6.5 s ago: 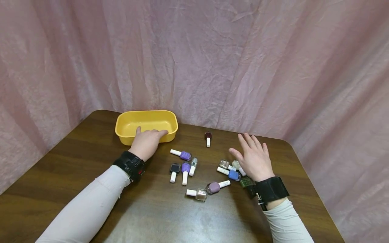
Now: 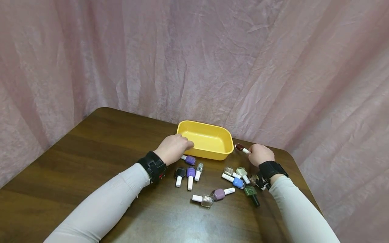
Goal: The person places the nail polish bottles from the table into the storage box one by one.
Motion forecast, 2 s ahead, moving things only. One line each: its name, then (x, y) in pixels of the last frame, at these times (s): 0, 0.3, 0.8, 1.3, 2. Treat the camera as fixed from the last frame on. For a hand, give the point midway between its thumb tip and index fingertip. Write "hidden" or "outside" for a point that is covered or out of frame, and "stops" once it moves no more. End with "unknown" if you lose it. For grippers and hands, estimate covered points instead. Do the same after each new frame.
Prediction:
dark red nail polish bottle: (242, 148) (243, 148) (244, 146) (238, 144) (227, 142)
right hand: (247, 155) (248, 154) (247, 152) (242, 149) (232, 147)

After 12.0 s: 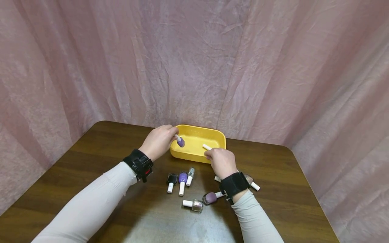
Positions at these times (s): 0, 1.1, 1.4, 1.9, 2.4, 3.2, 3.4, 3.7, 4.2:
left hand: (176, 136) (177, 141) (177, 143) (178, 143) (181, 139) (180, 143) (180, 147) (179, 151) (177, 161)

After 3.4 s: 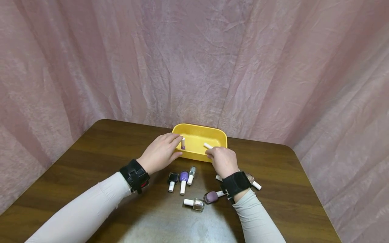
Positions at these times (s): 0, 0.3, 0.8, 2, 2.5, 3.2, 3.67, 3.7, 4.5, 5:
black nail polish bottle: (173, 180) (173, 180) (173, 180) (173, 180) (173, 180) (173, 181) (173, 181) (173, 181) (174, 172) (178, 157)
left hand: (181, 145) (180, 149) (178, 159) (177, 178) (176, 180) (175, 180) (175, 180) (175, 180) (175, 170) (180, 157)

